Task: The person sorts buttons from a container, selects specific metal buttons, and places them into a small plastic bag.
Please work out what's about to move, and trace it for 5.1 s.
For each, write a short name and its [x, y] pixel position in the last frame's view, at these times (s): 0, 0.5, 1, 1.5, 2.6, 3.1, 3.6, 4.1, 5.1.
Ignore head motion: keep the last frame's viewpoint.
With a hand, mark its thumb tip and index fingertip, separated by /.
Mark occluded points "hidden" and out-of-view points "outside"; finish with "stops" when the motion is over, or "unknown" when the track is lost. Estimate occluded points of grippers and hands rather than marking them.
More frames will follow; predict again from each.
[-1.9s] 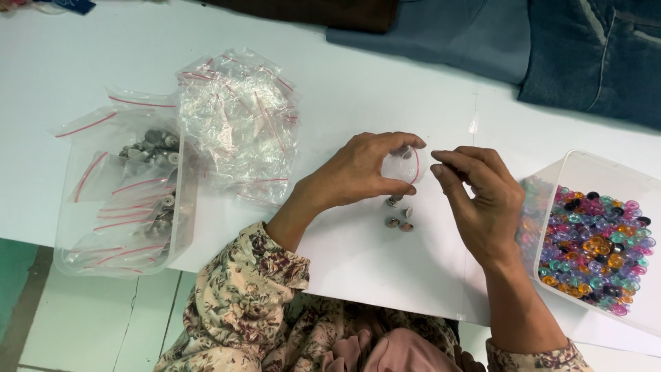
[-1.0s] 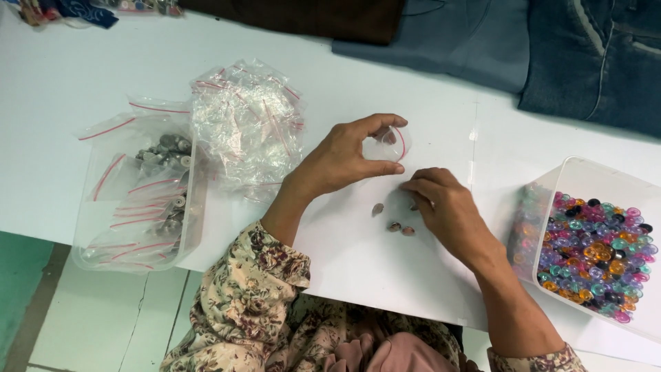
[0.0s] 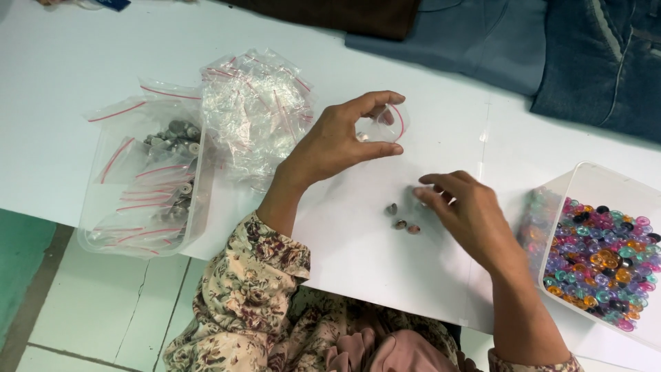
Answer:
small clear zip bag with red seal: [382, 124] [391, 138] [419, 180] [412, 169] [420, 186] [408, 171] [402, 166] [443, 145] [452, 151]
metal button: [391, 209] [387, 207] [441, 187] hidden hidden hidden hidden hidden hidden
left hand: [397, 155]/[398, 101] [402, 168]/[403, 114] [421, 212]/[436, 160] [418, 200]/[429, 148] [430, 218]/[445, 165] [421, 163]/[448, 141] [399, 118]/[420, 122] [426, 157]/[426, 142] [434, 166]/[430, 158]
right hand: [418, 189]/[424, 181] [399, 211]/[391, 201] [454, 177]/[452, 168] [454, 171]/[452, 161] [450, 194]/[448, 184] [453, 178]/[465, 144] [404, 183]/[407, 174] [448, 157]/[440, 153] [437, 164]/[441, 160]

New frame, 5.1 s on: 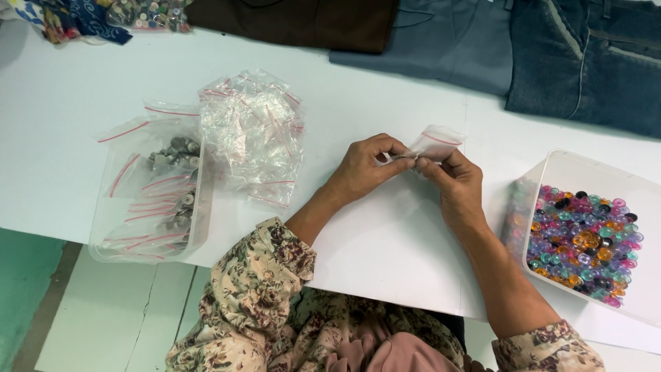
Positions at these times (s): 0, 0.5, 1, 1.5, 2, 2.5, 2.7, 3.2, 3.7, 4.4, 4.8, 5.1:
small clear zip bag with red seal: [429, 149] [420, 153] [418, 154] [418, 164] [402, 159] [409, 157] [407, 159] [411, 162] [402, 161] [387, 170] [300, 166] [173, 142]
left hand: [413, 163]/[409, 157] [405, 159]/[401, 145] [410, 165]/[406, 165] [410, 174]/[407, 172] [407, 165]/[403, 153] [408, 166]/[404, 160] [409, 167]/[401, 163] [410, 167]/[408, 162] [411, 165]/[410, 159] [381, 159]/[383, 151] [151, 175]/[122, 151] [125, 196]/[128, 185]
right hand: [416, 162]/[420, 159] [414, 166]/[421, 164] [422, 157]/[423, 157] [420, 161]/[424, 158] [408, 168]/[414, 164] [407, 170]/[415, 172] [407, 168]/[413, 166] [419, 163]/[422, 160] [415, 165]/[415, 159] [390, 178]/[390, 173] [306, 172]/[306, 168] [181, 147]/[175, 131]

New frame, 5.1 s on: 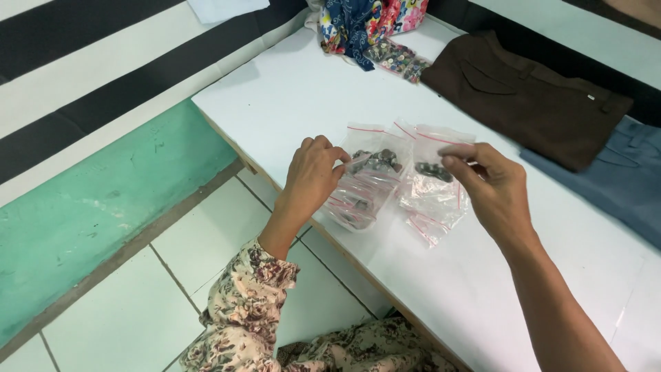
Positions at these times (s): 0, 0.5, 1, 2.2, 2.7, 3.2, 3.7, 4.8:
small clear zip bag with red seal: [441, 157] [360, 142] [386, 152] hidden hidden hidden hidden hidden
left hand: [340, 169]/[344, 162] [337, 154]/[344, 149] [364, 162]/[369, 146] outside outside outside outside [627, 344]/[636, 340]
right hand: [440, 162]/[442, 150] [376, 136]/[374, 127] [434, 142]/[436, 121] outside outside outside outside outside

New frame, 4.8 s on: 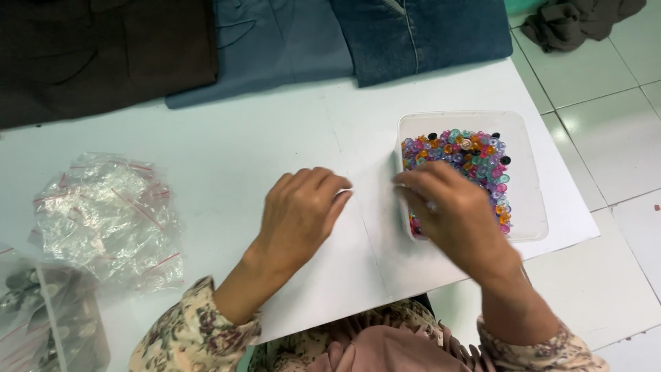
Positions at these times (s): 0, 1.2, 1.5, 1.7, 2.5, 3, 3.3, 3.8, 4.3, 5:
metal button: hidden [425, 163] [338, 232] [323, 227] [317, 216] stops
metal button: hidden [385, 188] [319, 232] [304, 229] stops
metal button: hidden hidden hidden hidden hidden [479, 176] [482, 172] [480, 174] [472, 177] [344, 232]
left hand: [346, 195]/[346, 187] [382, 192]/[375, 184] [319, 233]/[313, 232] [306, 233]/[302, 226] [417, 194]/[426, 195] [425, 224]/[435, 240] [426, 191]/[440, 194] [421, 210]/[434, 208] [457, 197]/[452, 197] [319, 242]/[321, 245]
right hand: [403, 189]/[396, 180] [429, 176]/[429, 160] [339, 238]/[335, 227] [331, 232]/[323, 219] [466, 216]/[469, 219] [486, 182]/[495, 169] [493, 176]/[499, 161] [490, 179]/[493, 164] [483, 183]/[482, 172] [338, 238]/[338, 226]

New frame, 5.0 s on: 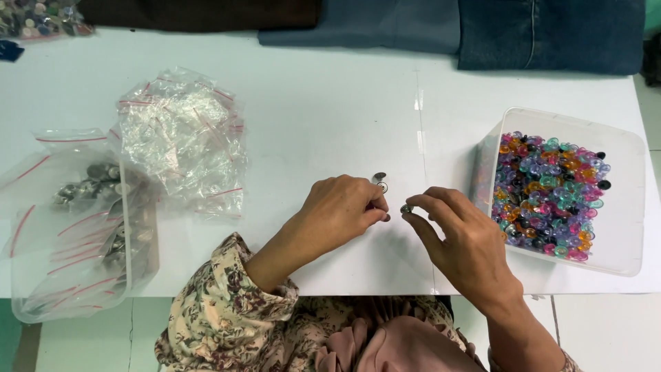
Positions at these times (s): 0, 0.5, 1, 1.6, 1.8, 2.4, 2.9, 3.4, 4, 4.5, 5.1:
metal button: [406, 210] [383, 205] [381, 203] stops
metal button: [385, 217] [367, 207] [362, 203] [356, 198] stops
metal button: hidden hidden hidden hidden hidden hidden hidden [537, 213] [376, 195] [369, 199] [369, 199]
metal button: hidden hidden hidden hidden hidden hidden hidden hidden [357, 191] [357, 210] [357, 210]
left hand: [381, 212]/[381, 217] [361, 206]/[360, 206] [459, 198]/[462, 185] [487, 209]/[511, 212] [483, 218]/[505, 206] [492, 209]/[503, 212] [485, 209]/[498, 217] [469, 182]/[481, 192] [350, 190]/[348, 185] [500, 209]/[520, 216] [496, 180]/[566, 153]
right hand: [408, 213]/[412, 200] [388, 207]/[386, 200] [521, 209]/[519, 195] [574, 225]/[542, 208] [556, 213]/[556, 220] [524, 232]/[524, 235] [544, 232]/[537, 230] [547, 212]/[551, 198] [382, 197]/[378, 187] [621, 257]/[554, 240] [613, 222]/[581, 192]

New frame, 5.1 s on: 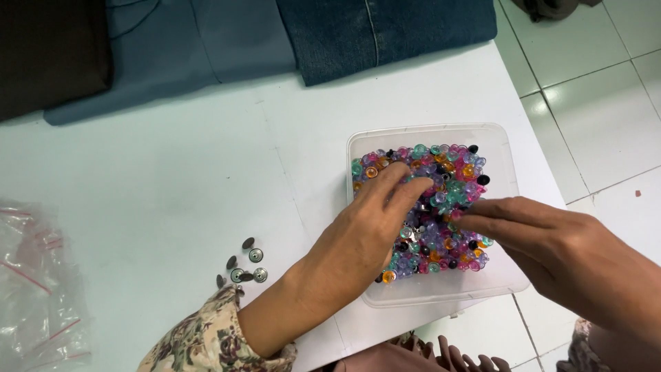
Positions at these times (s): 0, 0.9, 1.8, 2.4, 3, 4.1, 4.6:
left hand: [371, 221]/[425, 182] [370, 189]/[404, 150] [410, 206]/[426, 186] [412, 211]/[430, 191] [403, 212]/[422, 189] stops
right hand: [496, 243]/[455, 218] [412, 205]/[410, 213] [457, 224]/[444, 214] [427, 239]/[412, 228] [470, 238]/[437, 219] [463, 234]/[427, 214] [456, 207]/[441, 197]

